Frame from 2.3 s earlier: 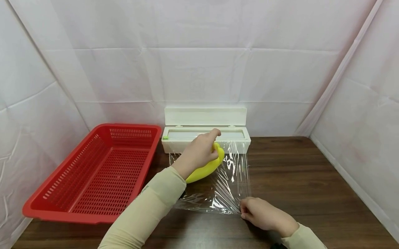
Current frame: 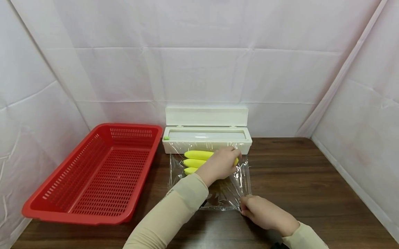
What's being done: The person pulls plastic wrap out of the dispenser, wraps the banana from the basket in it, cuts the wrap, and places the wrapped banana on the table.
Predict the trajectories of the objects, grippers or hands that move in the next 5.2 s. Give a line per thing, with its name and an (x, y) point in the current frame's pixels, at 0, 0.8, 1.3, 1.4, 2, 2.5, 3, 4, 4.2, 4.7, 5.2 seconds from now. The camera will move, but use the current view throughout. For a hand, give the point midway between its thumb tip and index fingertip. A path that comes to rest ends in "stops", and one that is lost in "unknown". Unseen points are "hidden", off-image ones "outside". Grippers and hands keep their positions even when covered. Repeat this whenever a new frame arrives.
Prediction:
left hand: (238, 161) (236, 153) (235, 152) (235, 152) (232, 151) (228, 152) (223, 155) (212, 163) (210, 164) (205, 166) (201, 167)
right hand: (243, 209) (241, 204) stops

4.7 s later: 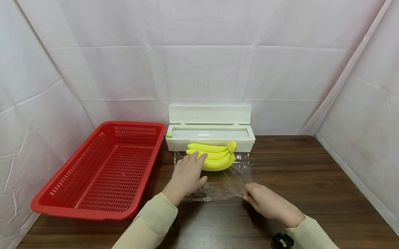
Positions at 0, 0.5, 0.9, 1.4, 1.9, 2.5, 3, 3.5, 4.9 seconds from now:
clear plastic wrap sheet: (213, 174) (213, 174) (212, 174) (212, 174) (212, 175) (212, 173) (213, 172) (213, 170) (212, 162)
left hand: (208, 164) (204, 165) (201, 167) (196, 175) (187, 195) (183, 193) (183, 188) (183, 179) (188, 159)
right hand: (245, 196) (245, 195) (245, 195) (245, 195) (245, 195) (246, 193) (248, 190) (249, 184) (246, 167)

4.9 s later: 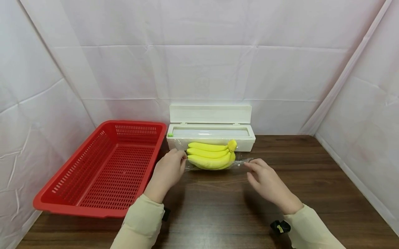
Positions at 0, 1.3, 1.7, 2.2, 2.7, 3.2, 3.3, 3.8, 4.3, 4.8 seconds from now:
left hand: (188, 158) (187, 147) (189, 152) (195, 152) (197, 153) (194, 147) (195, 147) (194, 148) (196, 146) (213, 160)
right hand: (246, 166) (239, 155) (237, 154) (232, 151) (231, 151) (229, 154) (228, 156) (227, 152) (230, 148) (232, 148)

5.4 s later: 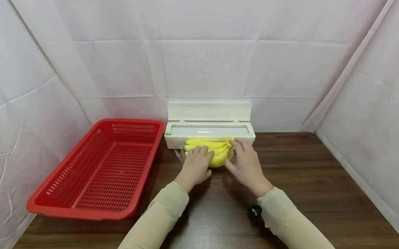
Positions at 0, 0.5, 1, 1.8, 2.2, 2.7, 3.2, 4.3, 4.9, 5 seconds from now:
left hand: (213, 159) (210, 159) (209, 157) (209, 155) (208, 151) (207, 151) (207, 155) (208, 160) (206, 164) (206, 164)
right hand: (228, 149) (216, 160) (216, 158) (215, 153) (215, 151) (214, 150) (215, 153) (214, 158) (215, 162) (215, 162)

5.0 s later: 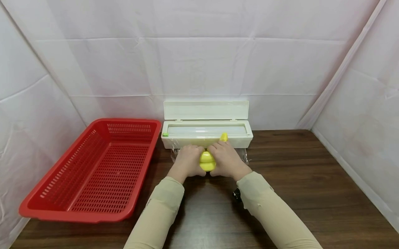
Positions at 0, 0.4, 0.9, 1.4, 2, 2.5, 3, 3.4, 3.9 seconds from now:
bunch of yellow bananas: (207, 158) (207, 160) (207, 162) (208, 165) (207, 167) (207, 169) (207, 169) (207, 169) (208, 166)
left hand: (204, 163) (204, 165) (204, 167) (204, 169) (204, 170) (204, 171) (205, 171) (204, 170) (208, 162)
right hand: (213, 161) (213, 163) (212, 165) (213, 167) (214, 169) (214, 170) (214, 171) (214, 169) (212, 168)

